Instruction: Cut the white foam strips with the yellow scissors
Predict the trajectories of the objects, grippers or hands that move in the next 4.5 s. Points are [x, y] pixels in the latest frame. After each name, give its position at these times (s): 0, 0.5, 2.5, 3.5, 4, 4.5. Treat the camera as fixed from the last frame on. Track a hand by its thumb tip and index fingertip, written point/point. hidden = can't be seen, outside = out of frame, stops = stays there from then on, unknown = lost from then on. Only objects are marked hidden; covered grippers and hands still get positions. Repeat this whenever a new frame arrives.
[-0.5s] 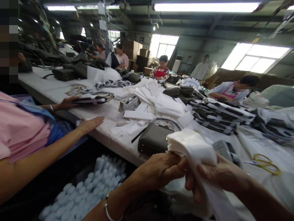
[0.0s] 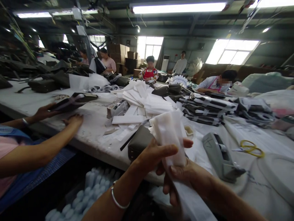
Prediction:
bundle of long white foam strips: [175, 153] [187, 155] [115, 138] [118, 136] [112, 132] [108, 130]
left hand: [178, 147]/[186, 144] [165, 127]/[193, 140] [90, 151]/[95, 152] [87, 149]/[85, 152] [84, 148]/[85, 154] [82, 138]/[84, 145]
right hand: [171, 169]/[160, 171] [179, 134]/[166, 130] unknown

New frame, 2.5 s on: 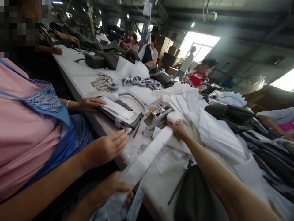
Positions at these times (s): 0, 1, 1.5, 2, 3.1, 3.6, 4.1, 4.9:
bundle of long white foam strips: [149, 153] [147, 145] [146, 142] [147, 142] [144, 146] stops
dark olive handbag: [195, 200] [195, 200] [195, 200] [195, 200] [195, 200] [195, 200] [195, 200] [225, 217]
single translucent white strip: hidden hidden hidden hidden [110, 142] [117, 135] [149, 136] hidden
left hand: [128, 179]/[132, 179] [123, 167]/[118, 165] [121, 166]/[117, 170] [130, 165]/[126, 173] [92, 177]/[95, 179] [119, 122]/[118, 121] [147, 213]/[154, 200] outside

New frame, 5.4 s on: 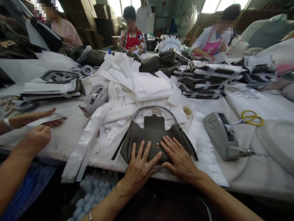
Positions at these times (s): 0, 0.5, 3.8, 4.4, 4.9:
dark olive handbag: [155, 140] [154, 142] [154, 126] stops
left hand: [155, 169]/[162, 152] [164, 167]/[162, 152] [156, 168]/[158, 156] [154, 173]/[155, 161] [161, 167]/[158, 159]
right hand: [162, 164]/[160, 143] [154, 152]/[152, 137] unknown

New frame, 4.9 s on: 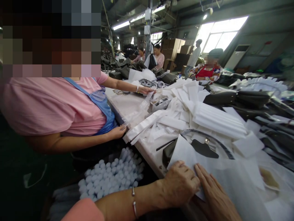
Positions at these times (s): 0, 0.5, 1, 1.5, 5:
wide white foam sheet: [214, 174] [214, 173] [210, 176] [201, 170] [220, 168]
left hand: [204, 192]/[201, 182] [198, 185]/[192, 177] [181, 153]/[181, 142] [178, 147]/[184, 146] [150, 152]/[154, 151]
right hand: [196, 191]/[194, 169] [202, 180]/[198, 170] [202, 177]/[197, 168] [205, 175]/[202, 168] unknown

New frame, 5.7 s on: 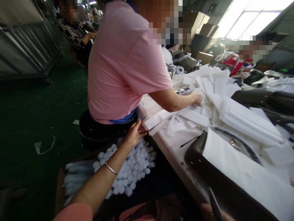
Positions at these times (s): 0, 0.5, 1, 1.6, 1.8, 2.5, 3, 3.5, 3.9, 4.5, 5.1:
bundle of long white foam strips: [162, 117] [167, 114] [167, 112] [167, 110] stops
yellow scissors: hidden [179, 163] [171, 144] [170, 136] [171, 133] [173, 132] [172, 130] [172, 129] [174, 131] [180, 135] [179, 135]
left hand: [141, 118]/[143, 123] [155, 123]/[149, 120] [150, 123]/[150, 122] [148, 125]/[150, 123] [147, 125]/[150, 123] [146, 125]/[149, 124] [145, 125]/[149, 123] [145, 125]/[148, 124] [145, 124]/[148, 124] [145, 123]/[147, 118] [142, 120]/[144, 119]

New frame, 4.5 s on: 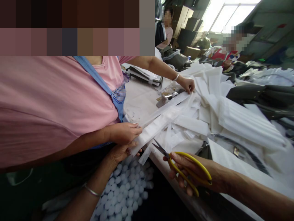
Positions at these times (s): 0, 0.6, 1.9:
yellow scissors: [183, 166] [182, 168] [188, 162]
left hand: [138, 144]/[140, 134] [133, 143]/[137, 140] [141, 143]/[144, 142]
right hand: [171, 154]/[167, 167] [169, 156]/[167, 170] [176, 144]/[171, 155]

